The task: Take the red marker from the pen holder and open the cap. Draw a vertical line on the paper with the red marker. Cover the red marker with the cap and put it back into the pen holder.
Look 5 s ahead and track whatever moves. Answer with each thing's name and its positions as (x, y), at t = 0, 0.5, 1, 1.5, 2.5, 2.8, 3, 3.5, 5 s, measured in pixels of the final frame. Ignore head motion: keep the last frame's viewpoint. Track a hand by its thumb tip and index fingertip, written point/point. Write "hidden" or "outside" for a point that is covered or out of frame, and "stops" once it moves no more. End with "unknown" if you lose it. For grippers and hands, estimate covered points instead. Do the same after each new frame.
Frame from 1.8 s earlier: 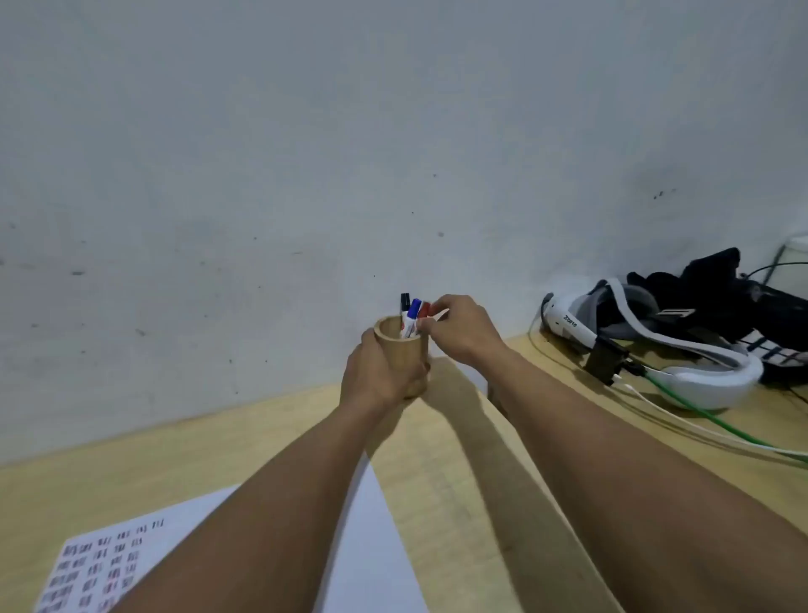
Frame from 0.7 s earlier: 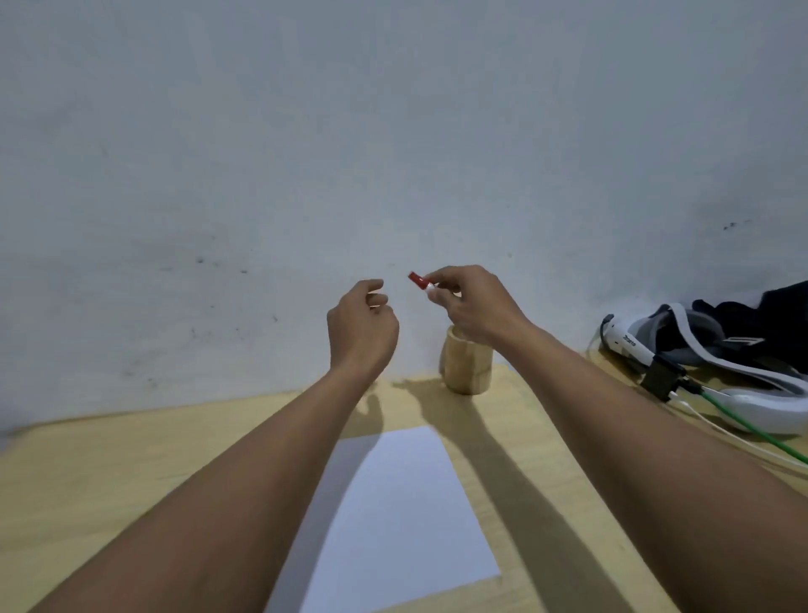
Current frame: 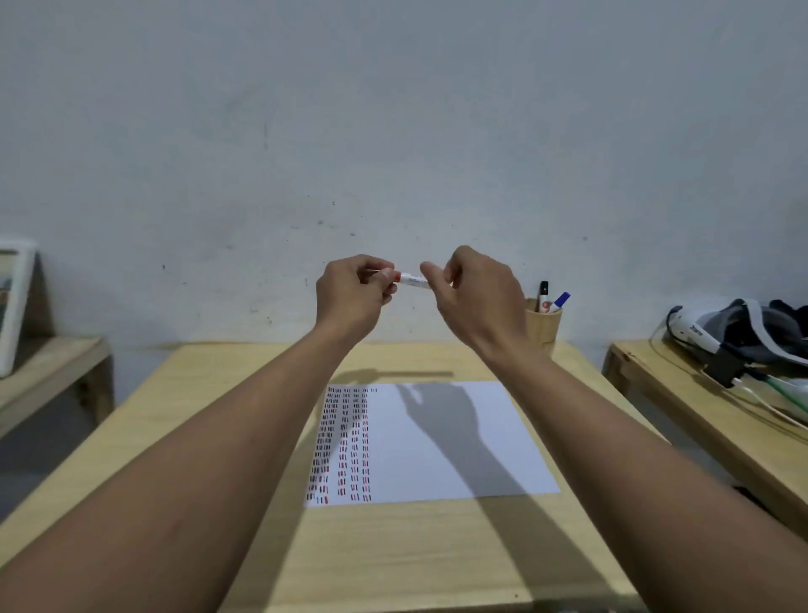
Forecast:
red marker: (425, 283) (424, 300) (404, 335) (408, 339) (404, 363) (404, 362) (402, 364) (413, 347) (458, 302)
red marker cap: (395, 276) (363, 303) (331, 348) (303, 387) (303, 391) (303, 391) (303, 391) hidden (409, 305)
left hand: (386, 273)/(393, 272) (352, 291)/(360, 307) (291, 382)/(292, 383) (303, 399)/(294, 379) (304, 422)/(296, 396) (305, 422)/(295, 396) (305, 423)/(297, 397) (315, 382)/(297, 358) (404, 299)/(411, 302)
right hand: (427, 264)/(448, 287) (395, 298)/(390, 308) (372, 341)/(369, 350) (377, 348)/(374, 357) (378, 379)/(388, 396) (378, 380)/(386, 398) (378, 382)/(388, 398) (380, 354)/(387, 364) (429, 297)/(431, 307)

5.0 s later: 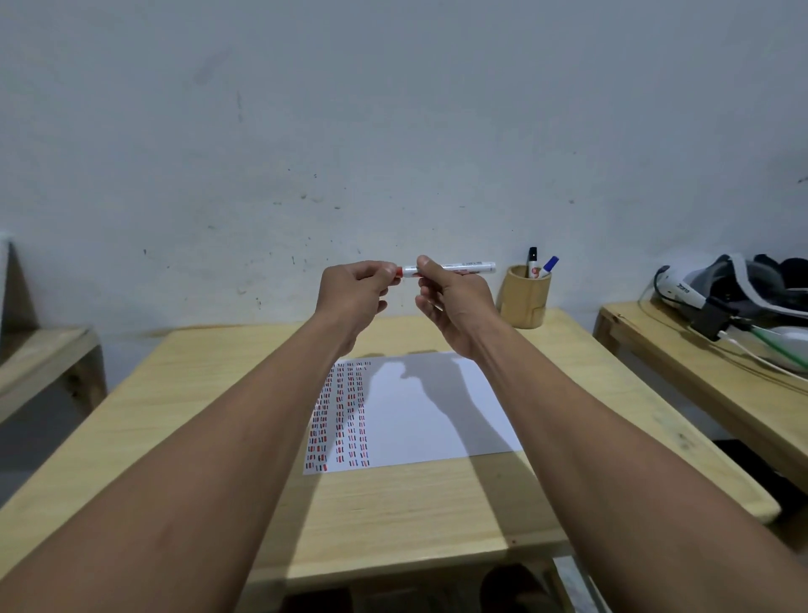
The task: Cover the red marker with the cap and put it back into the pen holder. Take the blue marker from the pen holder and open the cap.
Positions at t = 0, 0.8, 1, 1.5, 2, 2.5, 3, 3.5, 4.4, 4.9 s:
red marker: (447, 268) (492, 255) (532, 254) (539, 240) (523, 268) stops
red marker cap: (398, 272) (483, 229) (534, 212) (546, 209) (522, 255) (515, 255) stops
blue marker: (543, 273) hidden hidden hidden hidden (540, 272) (545, 240) (500, 230) (436, 226) (405, 273)
blue marker cap: (550, 263) (550, 263) (550, 263) (550, 263) (549, 262) (548, 261) (551, 209) (482, 221) (375, 241) (299, 342)
left hand: (392, 266)/(399, 269) (471, 216)/(483, 221) (483, 240)/(489, 235) (547, 308)/(510, 280) (526, 307)/(523, 285) (539, 303)/(523, 283) (528, 299)/(497, 275) (470, 216)/(472, 206) (367, 230)/(374, 247) (299, 351)/(301, 343)
right hand: (417, 262)/(419, 272) (493, 265)/(491, 274) (532, 248)/(530, 249) (542, 225)/(543, 226) (523, 267)/(537, 270) (541, 275)/(546, 278) (552, 219)/(553, 215) (490, 225)/(494, 204) (402, 226)/(396, 240) (374, 280)/(373, 288)

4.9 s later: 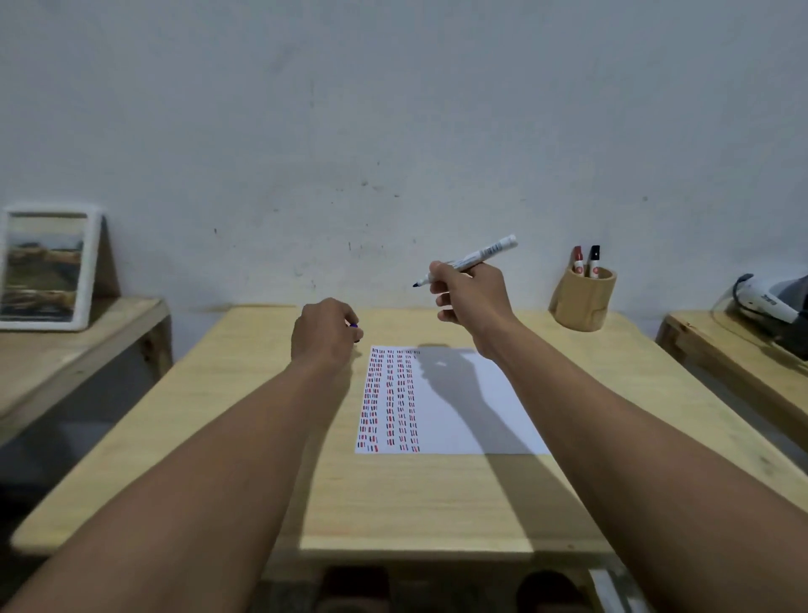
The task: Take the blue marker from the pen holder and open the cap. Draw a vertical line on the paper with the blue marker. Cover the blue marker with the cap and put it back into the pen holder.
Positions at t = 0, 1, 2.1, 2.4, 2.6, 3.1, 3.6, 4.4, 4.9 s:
blue marker: (467, 262) (450, 322) (456, 320) (464, 305) (463, 300) (478, 269) (511, 253) (553, 249) (630, 245)
blue marker cap: (353, 325) (349, 351) (349, 351) (351, 343) (354, 323) (412, 278) (459, 254) (537, 220) (642, 207)
left hand: (353, 334)/(355, 327) (344, 382)/(332, 357) (341, 368)/(330, 357) (356, 345)/(356, 331) (359, 328)/(364, 332) (404, 267)/(411, 273) (454, 242)/(461, 252) (539, 195)/(543, 208) (576, 271)/(558, 254)
right hand: (434, 268)/(434, 276) (424, 332)/(429, 345) (432, 332)/(433, 344) (440, 308)/(437, 322) (442, 302)/(437, 313) (464, 263)/(455, 276) (489, 243)/(483, 258) (550, 261)/(563, 279) (633, 241)/(630, 233)

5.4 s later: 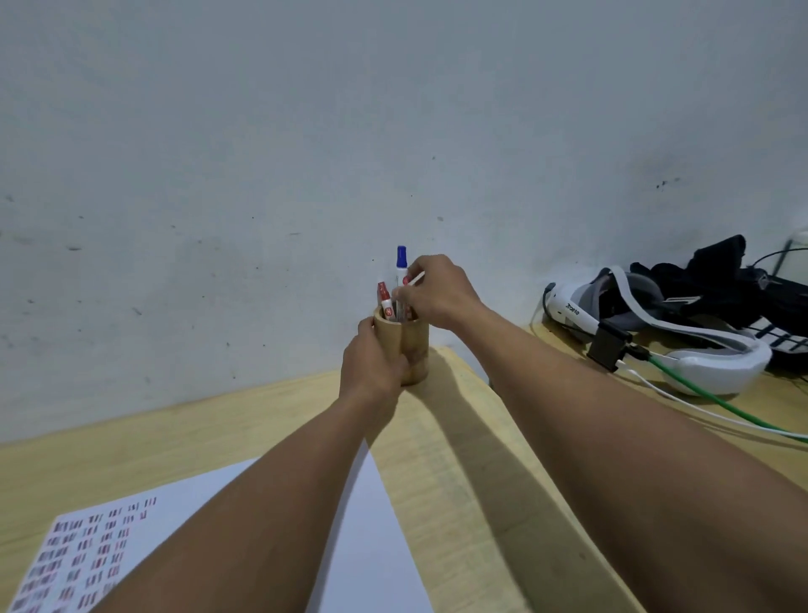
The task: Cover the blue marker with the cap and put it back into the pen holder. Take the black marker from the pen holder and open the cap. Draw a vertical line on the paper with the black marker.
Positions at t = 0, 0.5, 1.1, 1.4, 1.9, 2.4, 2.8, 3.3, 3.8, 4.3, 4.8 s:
blue marker: (401, 288) (385, 310) stops
blue marker cap: (401, 257) (379, 291) stops
black marker: (404, 306) (404, 306) (411, 296) (405, 263) (283, 299) (213, 309) (137, 343) (125, 398) (157, 425) (180, 453) (176, 454)
black marker cap: (402, 287) (402, 287) (412, 268) (398, 218) (233, 293) (143, 317) (58, 359) (33, 459) (13, 541) stops
left hand: (406, 353)/(385, 322) (409, 354)/(386, 322) (412, 352)/(381, 333) (373, 345)/(347, 316) (226, 304)/(241, 282) (122, 322)/(135, 321) (24, 347)/(57, 377) outside outside outside outside
right hand: (395, 289)/(405, 286) (421, 299)/(411, 294) (409, 283)/(415, 279) (400, 233)/(406, 228) (262, 305)/(254, 297) (140, 301)/(138, 332) (64, 342)/(48, 368) (57, 426)/(50, 441) (114, 460)/(119, 476) (149, 485)/(163, 505) (149, 485)/(160, 506)

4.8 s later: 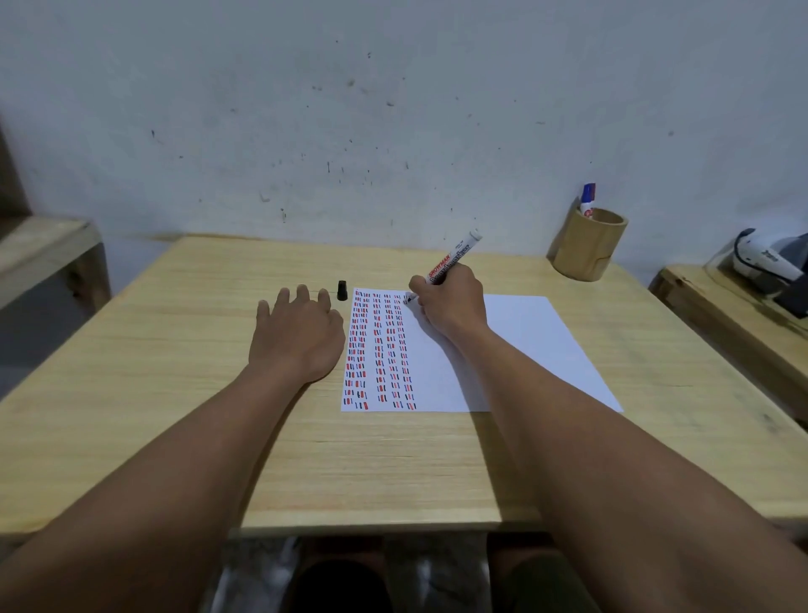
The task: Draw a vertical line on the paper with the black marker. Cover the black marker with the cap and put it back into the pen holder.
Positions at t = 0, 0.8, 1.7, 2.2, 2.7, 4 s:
black marker: (444, 265) (472, 239) (549, 184) (568, 180) (609, 164) (611, 212)
black marker cap: (342, 291) hidden (476, 191) (516, 164) (606, 129) (615, 195)
left hand: (327, 311)/(318, 293) (344, 272)/(351, 277) (478, 173)/(478, 185) (512, 137)/(513, 152) (589, 99)/(582, 138) (591, 253)/(584, 221)
right hand: (420, 282)/(429, 295) (444, 242)/(437, 254) (511, 173)/(506, 190) (548, 159)/(596, 158) (605, 174)/(601, 196) (611, 213)/(628, 211)

